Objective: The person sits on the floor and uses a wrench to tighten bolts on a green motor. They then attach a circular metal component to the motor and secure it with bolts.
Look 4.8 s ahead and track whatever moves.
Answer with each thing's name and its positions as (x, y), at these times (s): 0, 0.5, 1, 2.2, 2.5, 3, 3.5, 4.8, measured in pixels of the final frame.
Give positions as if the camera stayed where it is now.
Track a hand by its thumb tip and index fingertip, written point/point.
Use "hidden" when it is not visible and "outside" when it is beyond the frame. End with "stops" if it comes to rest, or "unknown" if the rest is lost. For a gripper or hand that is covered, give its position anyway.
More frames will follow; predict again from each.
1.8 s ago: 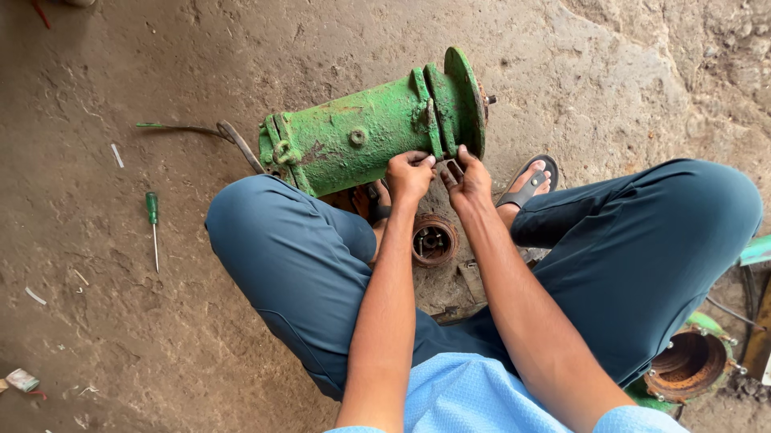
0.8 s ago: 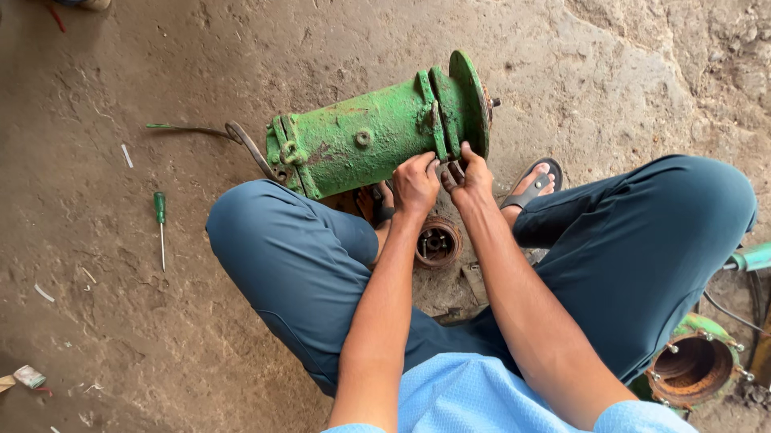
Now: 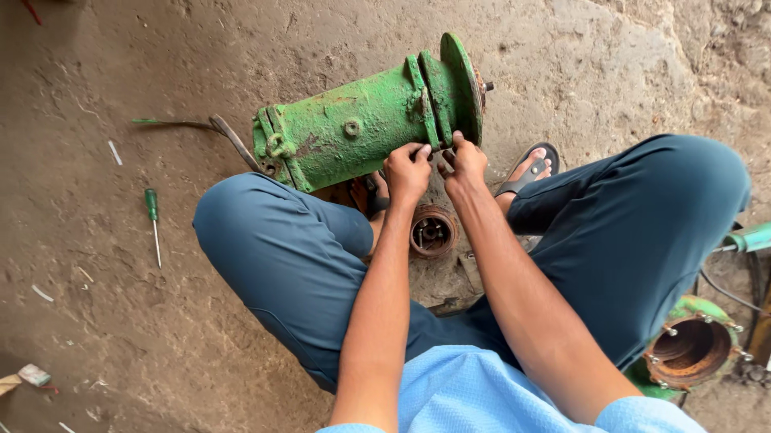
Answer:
green motor: (359, 123) (359, 123) (359, 123) (359, 123) (359, 123) (359, 123) (359, 123) (397, 3)
steel bolt: hidden hidden hidden (457, 164) (451, 158) (450, 155) (415, 120) hidden
small metal nut: hidden hidden hidden hidden (466, 157) (467, 155) (476, 128) hidden
left hand: (427, 144)/(422, 146) (433, 159)/(432, 162) (443, 163)/(440, 165) (451, 157)/(453, 158) (441, 150)/(445, 165) (437, 146)/(439, 159) (402, 123)/(404, 120) (405, 61)/(403, 38)
right hand: (458, 132)/(457, 138) (428, 244)/(430, 233) (431, 258)/(436, 241) (468, 156)/(466, 167) (462, 156)/(466, 152) (465, 157)/(466, 149) (481, 131)/(476, 131) (472, 28)/(468, 12)

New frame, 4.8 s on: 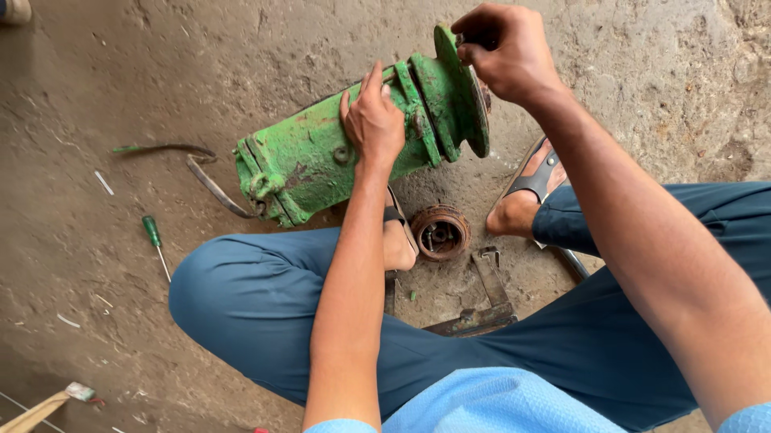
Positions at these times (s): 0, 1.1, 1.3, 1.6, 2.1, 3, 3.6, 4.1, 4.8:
green motor: (355, 138) (381, 132) (385, 139) (365, 140) (374, 160) (346, 149) (343, 147) (331, 146) (318, 158)
left hand: (382, 87)/(376, 59) (395, 88)/(394, 89) (397, 89)/(393, 89) (404, 92)/(401, 90) (407, 101)/(399, 83) (403, 89)/(393, 76) stops
right hand: (462, 44)/(456, 24) (472, 44)/(470, 26) (461, 54)/(456, 39) (450, 59)/(447, 45) (448, 61)/(445, 45) (445, 64)/(437, 57) (448, 65)/(435, 56) (445, 66)/(431, 54) (441, 61)/(428, 53)

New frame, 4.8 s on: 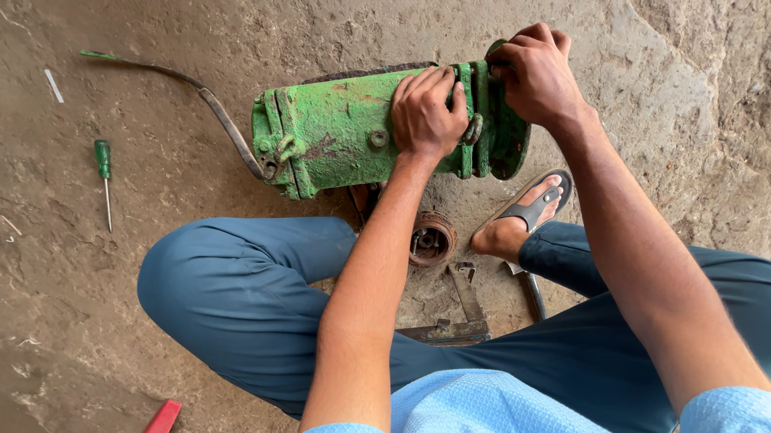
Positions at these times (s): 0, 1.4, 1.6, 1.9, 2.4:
green motor: (383, 126) (344, 143) (307, 160) (279, 139) (390, 77)
left hand: (455, 85)/(447, 70) (408, 81)/(398, 102) (349, 109)/(347, 122) (337, 86)/(336, 84) (392, 37)/(385, 22)

